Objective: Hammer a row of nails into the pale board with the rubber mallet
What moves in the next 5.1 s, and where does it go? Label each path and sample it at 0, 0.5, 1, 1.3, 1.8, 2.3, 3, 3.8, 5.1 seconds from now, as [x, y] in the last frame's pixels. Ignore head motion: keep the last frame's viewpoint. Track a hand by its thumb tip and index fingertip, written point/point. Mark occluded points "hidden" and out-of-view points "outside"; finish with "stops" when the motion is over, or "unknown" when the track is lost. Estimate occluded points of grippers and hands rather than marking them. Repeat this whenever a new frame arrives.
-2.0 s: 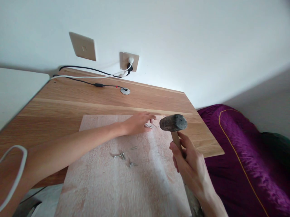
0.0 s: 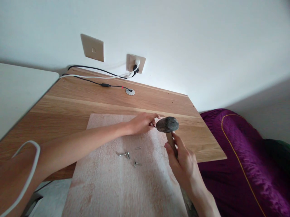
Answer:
rubber mallet with wooden handle: [169, 133] [169, 135] [170, 145] [170, 145] [170, 145] [170, 145] [170, 145] [170, 145] [159, 132]
small silver nail: [138, 148] [138, 148] [138, 148] [142, 139] [148, 125] [146, 124] [146, 124] [148, 126] [145, 125]
left hand: [150, 125]/[161, 121] [151, 126]/[161, 120] [150, 128]/[156, 127] [137, 148]/[139, 148] [143, 126]/[148, 131] [144, 124]/[147, 128] [143, 125]/[146, 130] [144, 128]/[152, 129] [144, 128]/[152, 125]
right hand: [167, 142]/[165, 133] [167, 145]/[166, 135] [170, 155]/[169, 144] [171, 155]/[168, 144] [170, 155]/[169, 144] [171, 155]/[169, 145] [171, 155]/[168, 145] [171, 155]/[169, 144] [161, 142]/[159, 131]

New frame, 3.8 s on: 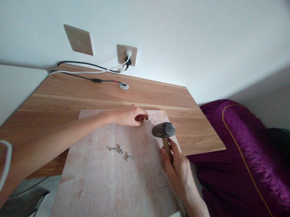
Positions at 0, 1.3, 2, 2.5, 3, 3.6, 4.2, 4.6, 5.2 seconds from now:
rubber mallet with wooden handle: [165, 139] [152, 126] [155, 127] [157, 131] [160, 139] stops
small silver nail: [130, 157] [130, 157] [130, 157] [130, 157] [130, 157] [133, 135] [136, 117] stops
left hand: [139, 122]/[146, 123] [138, 122]/[146, 119] [141, 123]/[148, 118] [140, 123]/[149, 117] [135, 130]/[138, 128] [131, 140]/[131, 143] [131, 118]/[135, 123] stops
right hand: [165, 148]/[164, 138] [154, 136]/[152, 125] [155, 137]/[154, 126] [158, 142]/[156, 131] [160, 149]/[158, 138] stops

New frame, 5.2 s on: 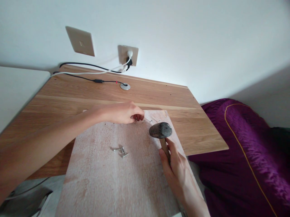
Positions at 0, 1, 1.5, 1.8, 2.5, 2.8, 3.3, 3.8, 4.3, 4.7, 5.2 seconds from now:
rubber mallet with wooden handle: [162, 139] [162, 139] [162, 139] [162, 139] [162, 139] [162, 139] [162, 139] [155, 128] [150, 126] [147, 128] [147, 129]
right hand: [164, 149]/[161, 139] [164, 149]/[161, 139] [164, 150]/[162, 139] [164, 149]/[161, 139] [164, 149]/[161, 139] [164, 149]/[162, 140] [161, 150]/[161, 140] [153, 140]/[155, 127] [149, 136]/[149, 126] [148, 140]/[147, 128] [148, 140]/[147, 129]

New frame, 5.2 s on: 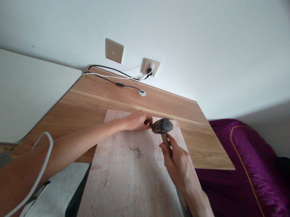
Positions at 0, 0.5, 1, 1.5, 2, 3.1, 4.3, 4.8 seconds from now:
rubber mallet with wooden handle: [164, 134] [165, 135] [170, 135] [167, 133] [170, 135] [174, 147] stops
small silver nail: [140, 156] [140, 156] [140, 156] [140, 156] [140, 156] [140, 156] hidden [147, 132]
left hand: [150, 127]/[150, 128] [149, 126]/[151, 129] [151, 127]/[151, 129] [153, 133]/[152, 126] [152, 127]/[150, 128] [151, 128]/[150, 128] [144, 157]/[143, 158] [152, 136]/[151, 138]
right hand: [166, 145]/[163, 135] [166, 145]/[164, 135] [170, 144]/[169, 134] [168, 142]/[165, 131] [171, 144]/[169, 135] [174, 157]/[172, 148] stops

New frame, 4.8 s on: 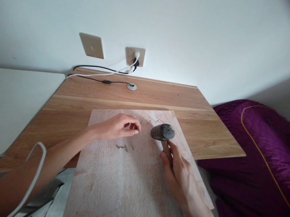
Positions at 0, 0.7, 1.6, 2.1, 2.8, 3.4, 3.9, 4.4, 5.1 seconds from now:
small silver nail: [135, 128] [133, 123] [132, 116] [134, 117] [133, 118] stops
left hand: [138, 132]/[139, 134] [135, 125]/[135, 124] [135, 117]/[132, 119] [134, 120]/[134, 117] [134, 122]/[131, 120] [134, 121]/[132, 121] [134, 121]/[133, 120] [134, 120]/[133, 120] [133, 122]/[132, 123]

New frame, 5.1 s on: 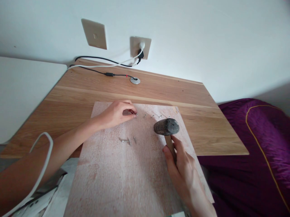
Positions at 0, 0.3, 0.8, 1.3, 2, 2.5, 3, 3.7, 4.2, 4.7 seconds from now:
rubber mallet with wooden handle: [168, 136] [168, 136] [168, 136] [168, 136] [168, 136] [168, 136] [168, 136] [168, 136] [168, 136] [163, 130]
right hand: [168, 148]/[166, 137] [169, 148]/[167, 137] [169, 147]/[166, 137] [169, 147]/[167, 137] [168, 147]/[166, 137] [167, 147]/[166, 138] [167, 148]/[166, 138] [167, 147]/[167, 138] [166, 147]/[166, 137] [161, 142]/[160, 137]

